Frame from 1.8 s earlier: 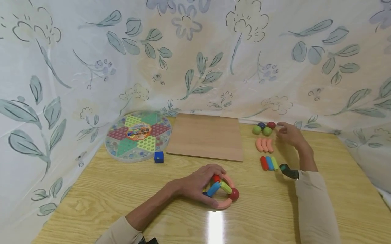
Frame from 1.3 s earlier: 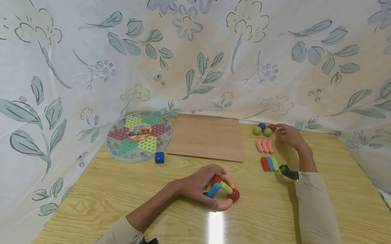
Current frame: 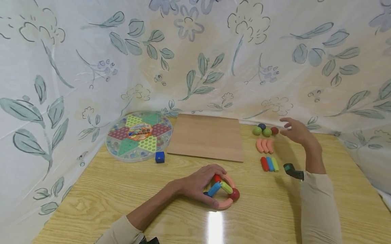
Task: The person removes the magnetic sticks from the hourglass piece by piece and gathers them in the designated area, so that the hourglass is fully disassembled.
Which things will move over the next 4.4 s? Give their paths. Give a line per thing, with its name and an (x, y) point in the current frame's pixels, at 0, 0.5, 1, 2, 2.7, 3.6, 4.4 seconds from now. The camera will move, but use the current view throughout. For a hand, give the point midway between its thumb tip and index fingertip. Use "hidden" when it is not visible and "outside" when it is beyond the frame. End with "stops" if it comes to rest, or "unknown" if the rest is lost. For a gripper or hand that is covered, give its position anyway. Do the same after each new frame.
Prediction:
red magnetic ball: (274, 131) (276, 131) (272, 126) (269, 128) (268, 128) (267, 127) (265, 127)
right hand: (282, 127) (279, 132) (277, 131) (275, 129) (275, 128) (273, 128) (275, 124)

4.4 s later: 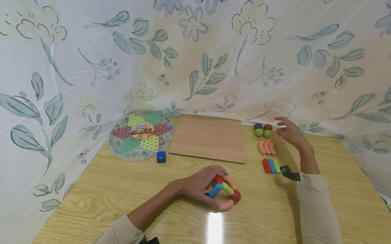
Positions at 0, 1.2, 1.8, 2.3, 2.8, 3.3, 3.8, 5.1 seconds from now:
lime green straight stick: (228, 188) (227, 188) (225, 187) (226, 184) (243, 158) (282, 152) (283, 167) hidden
right hand: (278, 125) (237, 191) (236, 194) (236, 189) (252, 166) (290, 161) (289, 168) (234, 175)

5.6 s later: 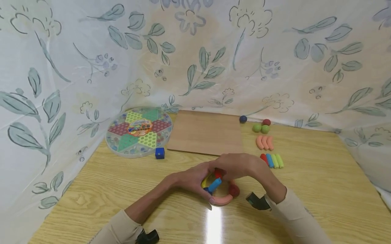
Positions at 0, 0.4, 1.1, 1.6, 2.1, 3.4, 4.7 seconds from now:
red straight stick: (218, 174) (217, 172) (233, 150) (257, 139) hidden (285, 160) (285, 160)
left hand: (223, 186) (225, 186) (220, 179) unknown
right hand: (220, 178) (221, 181) (233, 157) (258, 146) unknown

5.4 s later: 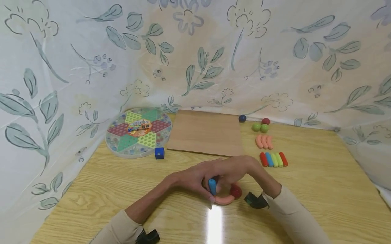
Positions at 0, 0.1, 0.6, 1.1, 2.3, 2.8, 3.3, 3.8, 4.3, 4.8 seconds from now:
blue straight stick: (213, 186) (213, 184) (226, 162) (257, 143) (291, 158) stops
red magnetic ball: (236, 192) (236, 192) (236, 192) (236, 192) (236, 192) (236, 192) (234, 189) (234, 184) (230, 177) (230, 177)
left hand: (222, 190) (223, 189) (223, 180) (221, 181) (221, 180) (222, 180) (220, 179) (220, 182) (225, 179) (226, 183)
right hand: (214, 192) (215, 191) (226, 168) (254, 145) (294, 158) (294, 157) (288, 151) (244, 176) (235, 189) (235, 189)

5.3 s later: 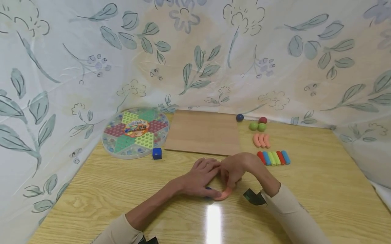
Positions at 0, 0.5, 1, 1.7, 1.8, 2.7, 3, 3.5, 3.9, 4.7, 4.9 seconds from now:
red magnetic ball: hidden hidden hidden (271, 126) (279, 123) (270, 122) (270, 122) (266, 123) (257, 121) stops
magnetic stick and ball hourglass: (216, 189) (216, 189) (215, 189) (214, 189) (214, 189) (214, 189) (214, 189) (214, 189) (211, 188) (208, 187) (208, 187)
right hand: (233, 189) (234, 189) (236, 187) (269, 128) (277, 125) (283, 129) (279, 130) (271, 126) (274, 125) (247, 161) (234, 174)

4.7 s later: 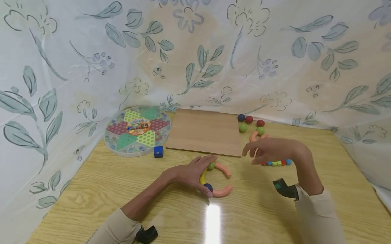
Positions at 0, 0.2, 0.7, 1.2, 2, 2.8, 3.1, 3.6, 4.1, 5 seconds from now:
peach curved stick: (224, 169) (224, 169) (221, 166) (221, 169) (246, 147) (279, 136) (277, 139) (274, 141) stops
right hand: (249, 161) (235, 173) (228, 179) (230, 176) (248, 154) (278, 139) (278, 140) (276, 140) (275, 139) (239, 174)

